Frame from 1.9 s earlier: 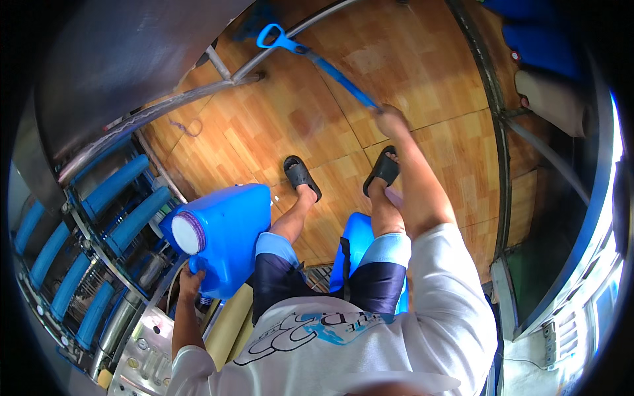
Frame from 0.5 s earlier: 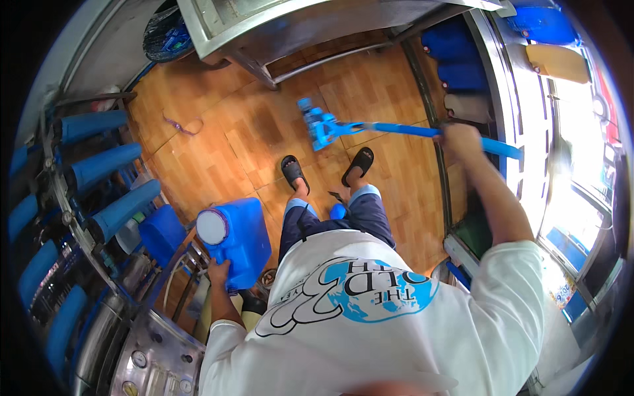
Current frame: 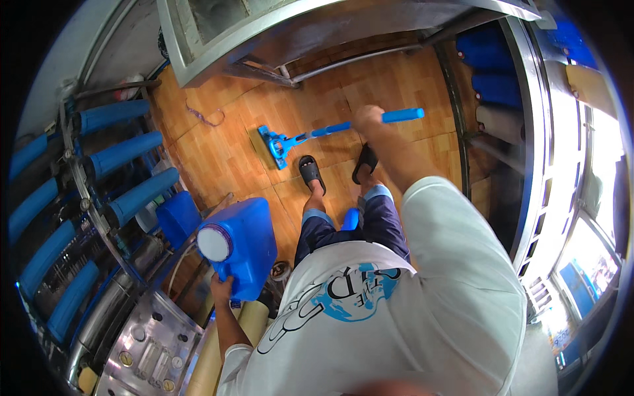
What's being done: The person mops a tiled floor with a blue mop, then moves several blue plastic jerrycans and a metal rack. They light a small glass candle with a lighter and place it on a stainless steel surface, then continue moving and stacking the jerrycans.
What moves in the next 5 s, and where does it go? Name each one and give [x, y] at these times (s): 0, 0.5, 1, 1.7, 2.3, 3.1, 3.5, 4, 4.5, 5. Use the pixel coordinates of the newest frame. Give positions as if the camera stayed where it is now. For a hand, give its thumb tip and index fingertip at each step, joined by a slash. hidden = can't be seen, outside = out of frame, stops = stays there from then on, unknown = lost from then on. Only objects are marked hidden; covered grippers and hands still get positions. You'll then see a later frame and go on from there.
blue sponge mop: [325, 131] [477, 97] [496, 119] [328, 189] [489, 149] [459, 196] [384, 234] [446, 195] [452, 202] [424, 189]
blue jerrycan with white cap: [240, 245] [273, 235] [253, 218] [240, 248] [279, 250] [248, 196] [251, 165] [287, 156] [296, 185] [268, 188]
left hand: [231, 276]/[227, 273] [253, 262]/[251, 259] [233, 241]/[231, 238] [226, 271]/[222, 268] [258, 268]/[254, 265] [226, 207]/[222, 202] [227, 174]/[222, 162] [252, 167]/[247, 155] [264, 195]/[260, 185] [236, 206]/[230, 198]
right hand: [354, 125]/[362, 120] [516, 113]/[524, 110] [530, 143]/[533, 145] [369, 188]/[371, 184] [536, 158]/[539, 147] [434, 253]/[438, 249] [346, 297]/[356, 293] [418, 244]/[424, 238] [421, 270]/[431, 263] [390, 248]/[399, 243]

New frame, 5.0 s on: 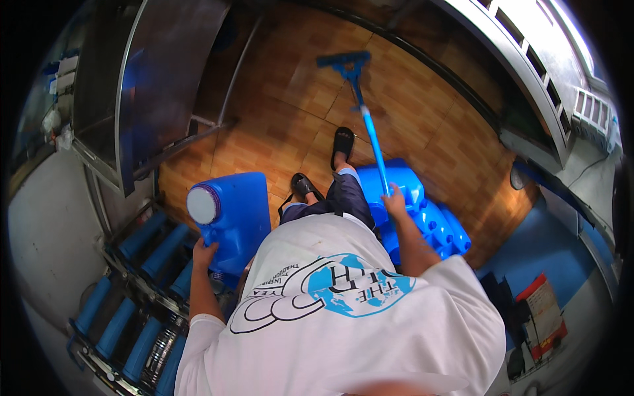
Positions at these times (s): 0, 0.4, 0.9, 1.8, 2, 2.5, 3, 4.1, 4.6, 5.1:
blue sponge mop: [367, 119] [361, 39] [296, 160] [268, 164] [290, 95] [312, 7] [234, 141] [304, 7] [296, 13] [200, 175]
blue jerrycan with white cap: [233, 220] [244, 234] [273, 253] [277, 285] [278, 271] [271, 265] [242, 266] [263, 260] [237, 263] [228, 263]
left hand: [216, 245]/[213, 242] [233, 263]/[231, 261] [268, 269]/[265, 268] [275, 304]/[274, 303] [274, 294]/[273, 291] [270, 287]/[270, 285] [243, 282]/[241, 281] [257, 286]/[257, 285] [240, 285]/[241, 285] [233, 281]/[232, 281]
right hand: [381, 195]/[388, 183] [375, 76]/[383, 70] [330, 188]/[337, 182] [271, 133]/[275, 124] [305, 45]/[310, 34] outside [217, 104]/[220, 85] outside outside [158, 164]/[156, 158]

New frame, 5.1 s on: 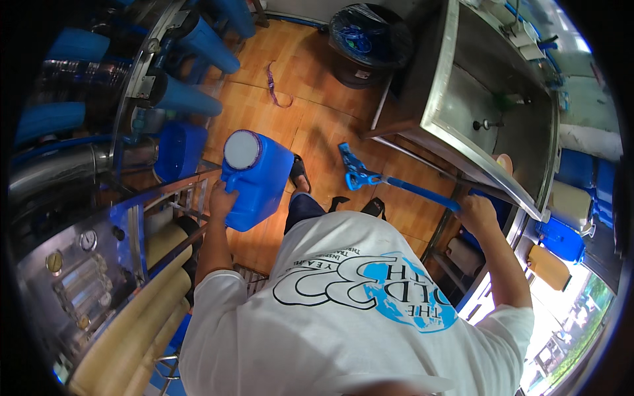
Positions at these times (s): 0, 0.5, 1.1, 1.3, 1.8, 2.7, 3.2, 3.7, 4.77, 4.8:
blue sponge mop: [399, 184] [341, 97] [377, 71] [383, 66] [397, 68] hidden hidden hidden [394, 50] [392, 50]
blue jerrycan with white cap: [256, 178] [228, 177] [239, 181] [248, 171] [358, 180] [462, 216] [473, 211] [472, 208] [468, 220] [468, 220]
left hand: [235, 191]/[226, 183] [220, 193]/[212, 186] [227, 195]/[223, 187] [236, 188]/[233, 175] [341, 197]/[344, 183] [488, 174]/[501, 162] [481, 170]/[497, 155] [477, 167]/[493, 152] [428, 37]/[432, 18] [427, 39]/[428, 23]
right hand: [460, 212]/[464, 209] [393, 88]/[393, 82] [432, 44]/[433, 43] [416, 56]/[418, 48] [362, 195]/[351, 206] [459, 214]/[456, 217] [468, 213]/[470, 213] [469, 211]/[471, 210] [374, 264]/[372, 265] [370, 261]/[369, 262]

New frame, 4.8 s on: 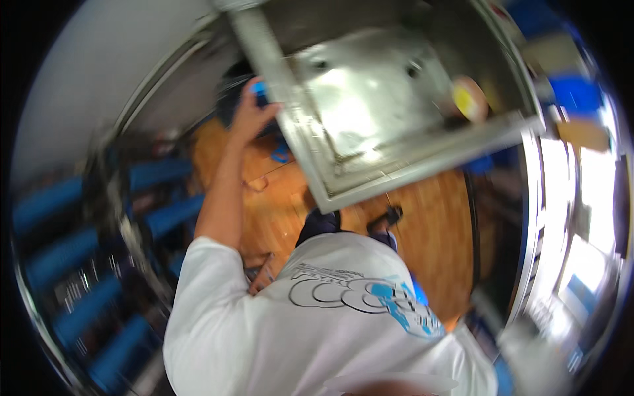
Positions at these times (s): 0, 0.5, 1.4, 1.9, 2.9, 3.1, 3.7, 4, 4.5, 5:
blue sponge mop: [269, 119] [308, 188] [473, 225] [517, 296] [474, 388] outside outside outside outside outside
left hand: [267, 100]/[253, 82] [267, 183]/[263, 178] [506, 242]/[500, 237] [526, 309]/[527, 304] [477, 383]/[479, 381] [464, 393]/[465, 391] outside outside outside outside
right hand: [408, 273]/[410, 271] [390, 269]/[390, 267] [436, 325]/[433, 324] [419, 326]/[414, 324] [426, 341]/[425, 338] [429, 344]/[429, 341] [413, 356]/[414, 353] [398, 365]/[398, 362] [394, 374]/[392, 371] [376, 382]/[375, 379]

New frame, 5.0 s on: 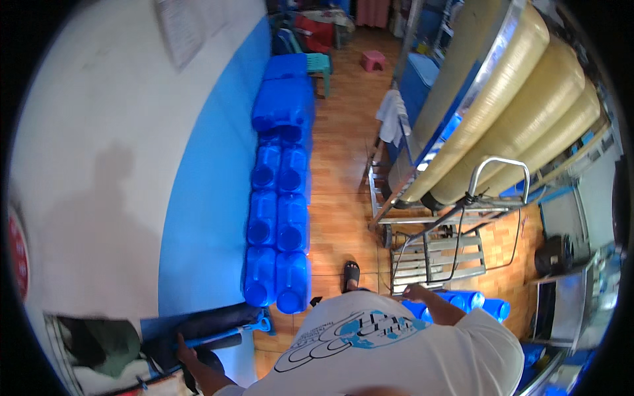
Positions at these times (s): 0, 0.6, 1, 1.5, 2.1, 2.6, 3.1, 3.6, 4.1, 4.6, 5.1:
blue sponge mop: [230, 333] [353, 303] [481, 240] [481, 240] [481, 240] [481, 240] [428, 321] [460, 343] [286, 341] [281, 324] [267, 340]
left hand: [180, 332]/[187, 340] [290, 165]/[283, 166] [338, 137]/[335, 136] [340, 139]/[337, 139] [368, 173]/[372, 171] [458, 242]/[466, 239] [442, 223]/[457, 217] [443, 224]/[459, 221] [436, 244]/[451, 246] [390, 226]/[396, 225] [392, 210]/[394, 208]
right hand: [403, 300]/[404, 298] [416, 171]/[432, 169] [406, 169]/[416, 168] [409, 167]/[413, 170] [404, 191]/[409, 190] [356, 289]/[359, 291] [388, 287]/[388, 294] [360, 326]/[359, 329] [212, 351]/[209, 351] [202, 315]/[208, 308] [200, 328]/[202, 322]

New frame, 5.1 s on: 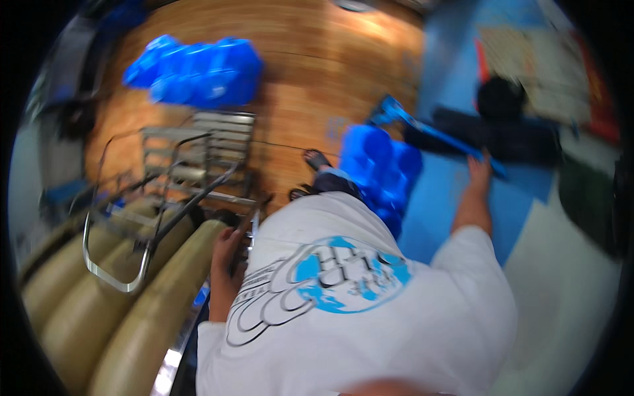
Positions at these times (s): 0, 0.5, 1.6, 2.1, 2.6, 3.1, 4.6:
blue sponge mop: [431, 132] [415, 130] hidden hidden hidden hidden hidden
left hand: [239, 232]/[236, 231] [258, 238]/[253, 238] [262, 344]/[264, 341] [305, 340]/[314, 338] [253, 373]/[256, 372] [271, 370]/[274, 367] [236, 372]/[243, 372]
right hand: [483, 148]/[477, 150] [397, 139]/[399, 138] [227, 244]/[233, 229] [236, 301]/[236, 292] [221, 320]/[223, 314] [195, 343]/[195, 339] [175, 349]/[175, 347]

